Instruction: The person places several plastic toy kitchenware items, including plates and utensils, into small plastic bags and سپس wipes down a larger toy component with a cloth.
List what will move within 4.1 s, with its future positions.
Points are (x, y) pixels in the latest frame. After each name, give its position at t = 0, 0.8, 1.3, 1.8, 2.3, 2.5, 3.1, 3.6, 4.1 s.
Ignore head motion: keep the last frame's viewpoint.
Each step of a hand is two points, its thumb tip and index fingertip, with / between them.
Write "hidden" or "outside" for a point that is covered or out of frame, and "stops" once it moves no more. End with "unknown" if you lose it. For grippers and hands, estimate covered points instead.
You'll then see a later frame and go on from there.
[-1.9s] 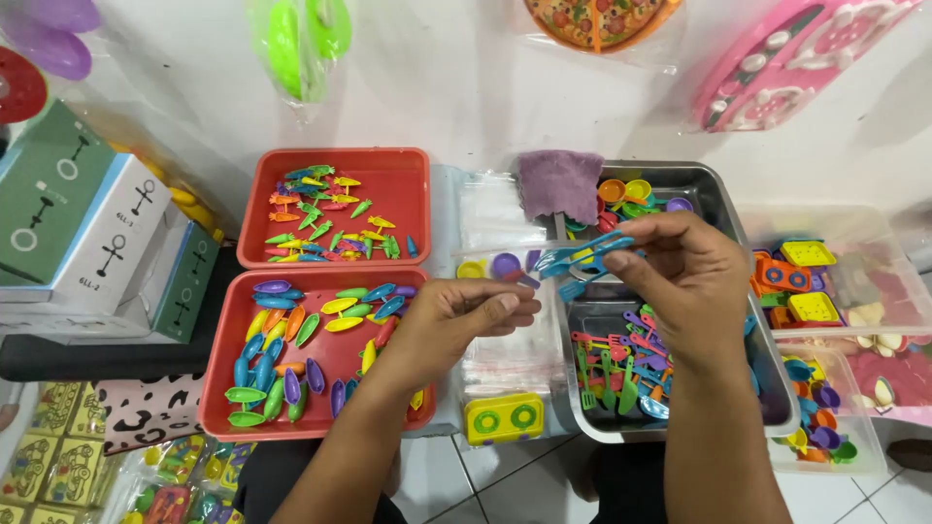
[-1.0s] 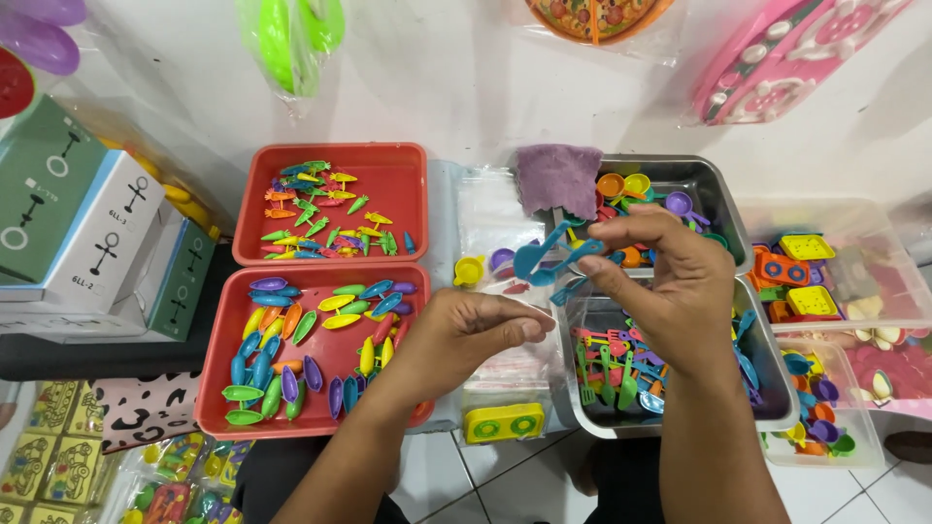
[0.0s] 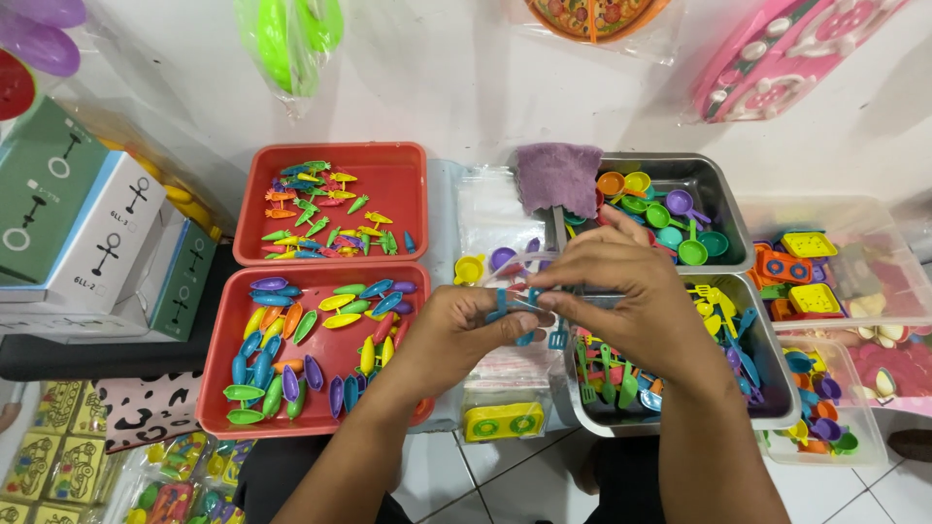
clear plastic bag: (513, 346) (533, 295) (605, 277) (589, 263) (576, 263) (566, 251) (576, 246) (606, 216) (609, 223)
yellow toy stove with green burners: (504, 421) (505, 369) (529, 354) (535, 369) (527, 369) (525, 375) (529, 368) (534, 341) (534, 337)
blue toy utensil set: (530, 314) (554, 282) (579, 279) (564, 286) (556, 285) (550, 279) (541, 307) (551, 279) (554, 273)
left hand: (528, 326)/(541, 315) (533, 337)/(547, 324) (548, 357)/(558, 337) (547, 346)/(562, 335) (545, 341)/(551, 334) (547, 341)/(549, 341) (545, 369)/(551, 339) (544, 362)/(548, 333) (541, 356)/(539, 336)
right hand: (543, 314)/(534, 287) (578, 280)/(580, 254) (607, 266)/(614, 248) (604, 257)/(604, 239) (614, 240)/(617, 208) (588, 269)/(588, 253) (605, 253)/(599, 214) (569, 279)/(572, 259) (550, 304)/(560, 270)

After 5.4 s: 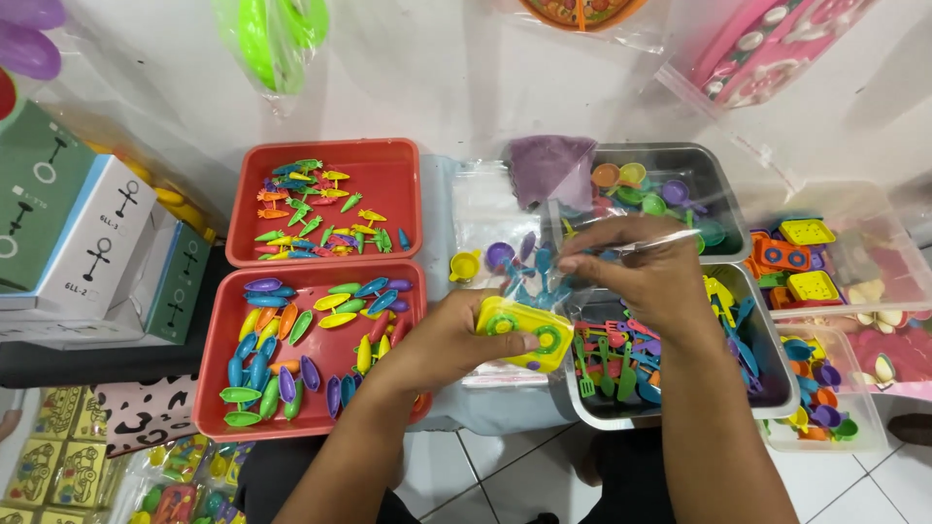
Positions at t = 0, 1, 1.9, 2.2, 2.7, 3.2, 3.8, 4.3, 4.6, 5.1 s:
clear plastic bag: (619, 218) (599, 197) (561, 194) (536, 232) (499, 286) (463, 320) (492, 321) (472, 313) stops
yellow toy stove with green burners: (524, 333) (519, 319) (518, 313) (517, 311) (509, 363) (470, 403) (488, 384) (474, 383) stops
blue toy utensil set: (536, 277) (520, 266) (517, 281) (517, 278) (493, 321) (460, 380) (483, 354) (461, 356) stops
left hand: (529, 349)/(529, 331) (529, 339)/(524, 311) (528, 334)/(532, 294) (523, 331)/(520, 279) (464, 255)/(477, 231) (453, 253)/(470, 224) (487, 280)/(487, 251) (460, 271)/(473, 258) stops
right hand: (560, 268)/(569, 249) (560, 270)/(557, 255) (571, 266)/(574, 253) (551, 280)/(549, 267) (518, 328)/(509, 332) (520, 370)/(498, 348) (522, 285)/(518, 266) (536, 247)/(530, 225) (476, 270)/(471, 249) (514, 258)/(509, 243)

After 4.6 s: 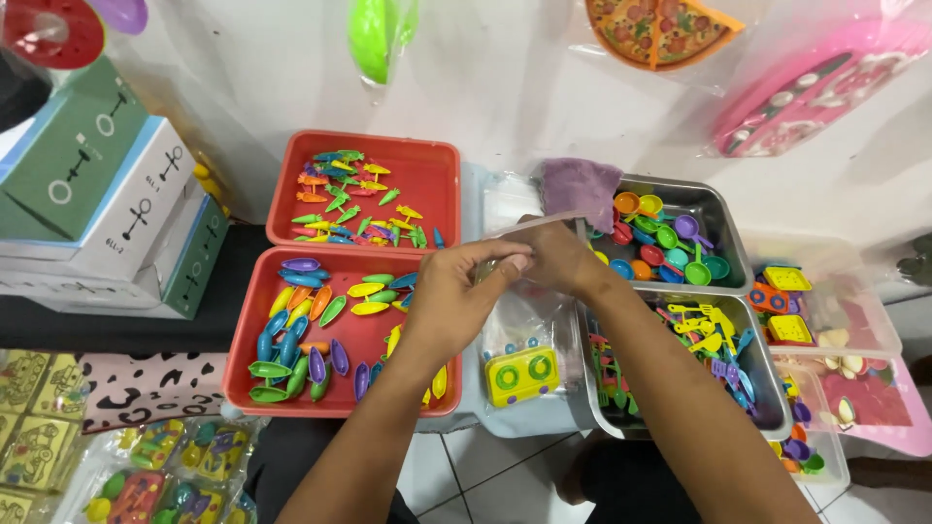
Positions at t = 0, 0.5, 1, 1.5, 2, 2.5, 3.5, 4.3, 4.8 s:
clear plastic bag: (524, 309) (526, 309) (526, 303) (531, 305) (527, 321) (527, 322) (580, 287) (627, 217) (596, 210)
yellow toy stove with green burners: (521, 374) (518, 369) (522, 370) (522, 371) (519, 374) (520, 375) (548, 337) (558, 323) (555, 336)
red toy chili pair: (543, 281) (545, 275) (547, 269) (639, 261) (570, 253) (539, 271) (571, 290) (584, 273) (573, 264)
left hand: (518, 266)/(531, 253) (514, 265)/(530, 253) (519, 265)/(533, 254) (541, 271)/(548, 258) (557, 297)/(568, 280) (560, 299)/(563, 299) (566, 325)/(572, 325) (564, 328)/(575, 306) (566, 318)/(581, 298)
right hand: (506, 272)/(502, 252) (543, 265)/(538, 250) (555, 281)/(553, 268) (649, 265)/(648, 233) (588, 267)/(583, 245) (562, 288)/(551, 265) (604, 290)/(601, 231) (607, 257)/(600, 250) (592, 252)/(588, 245)

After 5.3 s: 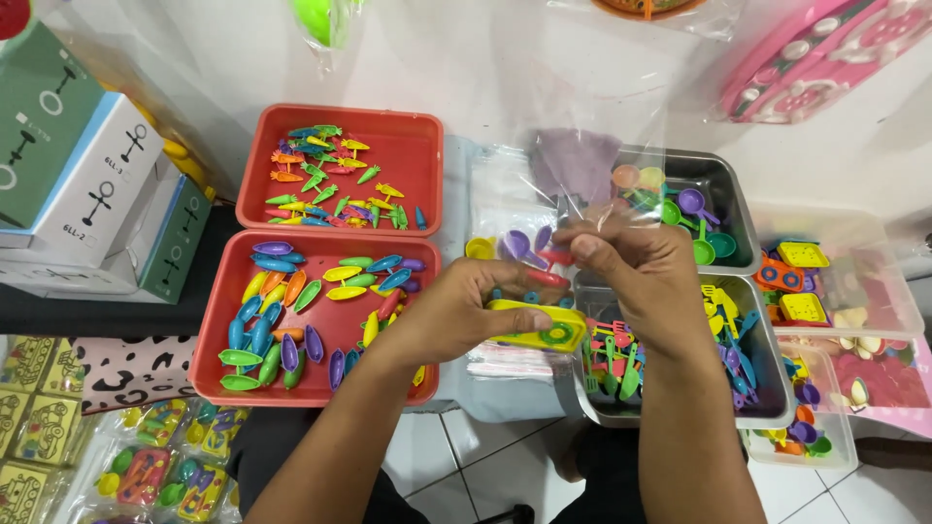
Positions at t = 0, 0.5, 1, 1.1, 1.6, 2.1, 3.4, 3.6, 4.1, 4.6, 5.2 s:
clear plastic bag: (580, 204) (574, 254) (570, 261) (573, 250) (563, 242) (557, 242) (514, 281) (506, 288) (496, 288) (492, 295) (535, 297)
yellow toy stove with green burners: (539, 325) (539, 317) (542, 305) (541, 303) (544, 290) (541, 287) (497, 370) (494, 361) (482, 361) (487, 355) (519, 346)
blue toy utensil set: hidden hidden hidden hidden hidden hidden (490, 346) (486, 334) (474, 333) (481, 327) (516, 324)
red toy chili pair: (550, 268) (541, 277) (545, 289) (549, 281) (541, 275) (530, 277) (480, 375) (479, 366) (469, 363) (473, 356) (503, 353)
purple toy eggplant pair: (539, 249) (539, 249) (539, 249) (539, 249) (539, 249) (539, 249) (539, 249) (539, 249) (576, 217) (627, 173) (646, 224)
left hand: (543, 326)/(556, 291) (539, 329)/(551, 272) (531, 330)/(541, 284) (537, 328)/(544, 279) (536, 326)/(539, 279) (539, 320)/(538, 283) (507, 244)/(521, 209) (506, 239)/(518, 210) (495, 232)/(509, 209) (512, 244)/(522, 225) (545, 272)/(545, 252)
right hand: (573, 238)/(561, 237) (564, 268)/(561, 252) (564, 274)/(566, 257) (563, 259)/(567, 246) (561, 258)/(559, 241) (551, 257)/(553, 236) (514, 361)/(489, 296) (582, 235)/(579, 215) (534, 223)/(557, 230) (674, 185)/(681, 158) (649, 246)/(679, 228)

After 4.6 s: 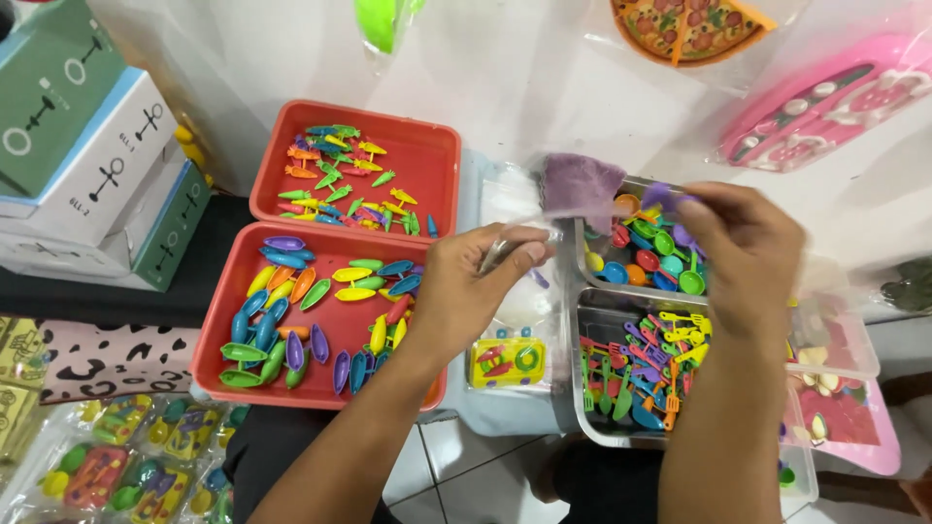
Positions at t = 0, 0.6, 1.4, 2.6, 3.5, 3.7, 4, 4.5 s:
clear plastic bag: (515, 303) (560, 308) (561, 302) (551, 291) (651, 238) (656, 240) (651, 243) (647, 227)
yellow toy stove with green burners: (507, 361) (542, 354) (542, 358) (532, 354) (559, 340) (554, 334) (553, 332) (553, 325)
blue toy utensil set: (502, 333) (540, 332) (541, 337) hidden (563, 318) (562, 315) (560, 312) (558, 304)
red toy chili pair: (494, 361) (527, 360) (527, 364) (518, 370) hidden hidden hidden hidden
purple toy eggplant pair: (661, 199) (678, 251) (635, 271) (579, 281) (685, 250) (688, 257) (667, 256) (635, 270)
left hand: (540, 256)/(549, 239) (571, 285)/(571, 266) (573, 283)/(579, 265) (562, 257)/(568, 232) (573, 352)/(580, 310) (556, 343)/(570, 302) (563, 338)/(569, 308) (562, 335)/(563, 303)
right hand: (686, 214)/(695, 190) (672, 268)/(703, 254) (640, 288)/(658, 264) (553, 322)/(564, 310) (677, 258)/(667, 233) (709, 241)/(704, 239) (658, 257)/(658, 242) (632, 269)/(638, 234)

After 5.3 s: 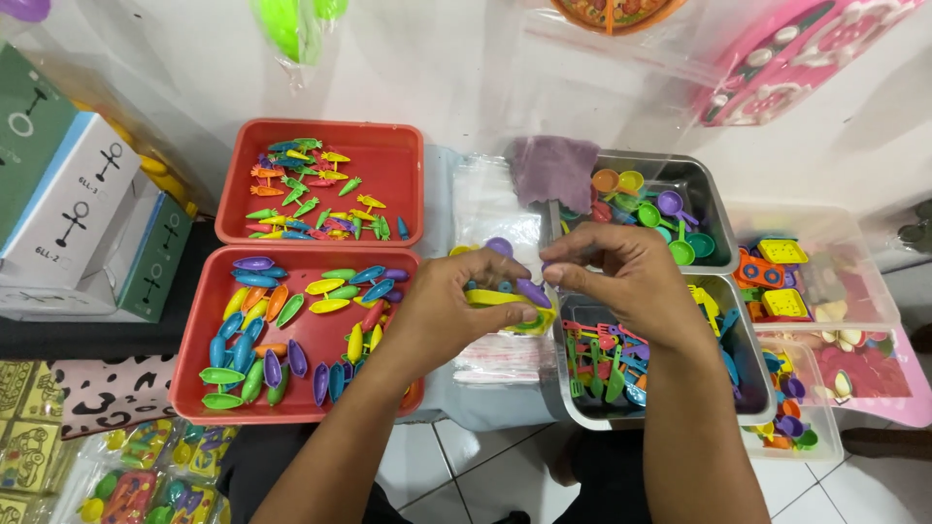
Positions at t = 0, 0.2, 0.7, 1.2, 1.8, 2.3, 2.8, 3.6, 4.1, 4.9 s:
clear plastic bag: (580, 196) (584, 181) (575, 173) (565, 161) (547, 175) (468, 266) (460, 279) (477, 304) (492, 300) (491, 270)
yellow toy stove with green burners: (510, 309) (524, 308) (522, 306) (515, 293) (501, 292) (462, 347) (462, 357) (465, 346) (471, 349) (472, 336)
blue toy utensil set: (504, 287) (516, 286) (518, 279) (512, 266) (483, 297) (458, 323) (456, 332) hidden hidden hidden
red toy chili pair: hidden hidden (505, 309) (500, 296) (475, 331) (452, 362) (456, 370) (458, 361) (464, 363) hidden
purple toy eggplant pair: (536, 291) (551, 280) (552, 295) (543, 293) (509, 301) (479, 347) (477, 357) (478, 345) (484, 347) hidden
small yellow toy pot: (463, 253) (463, 253) (463, 253) hidden hidden hidden hidden (551, 226) (524, 253) (478, 265)
left hand: (526, 319)/(523, 281) (521, 339)/(537, 267) (516, 332)/(524, 262) (517, 320)/(521, 255) (488, 249)/(500, 236) (471, 237)/(481, 223) (468, 237)/(484, 215) (509, 276)/(522, 256) (516, 291)/(519, 264) (511, 276)/(511, 235)
right hand: (550, 276)/(551, 260) (564, 272)/(569, 249) (576, 247)/(574, 235) (572, 255)/(564, 234) (526, 313)/(516, 261) (532, 319)/(512, 279) (506, 251)/(496, 225) (578, 241)/(608, 227) (540, 271)/(559, 248) (529, 269)/(542, 218)

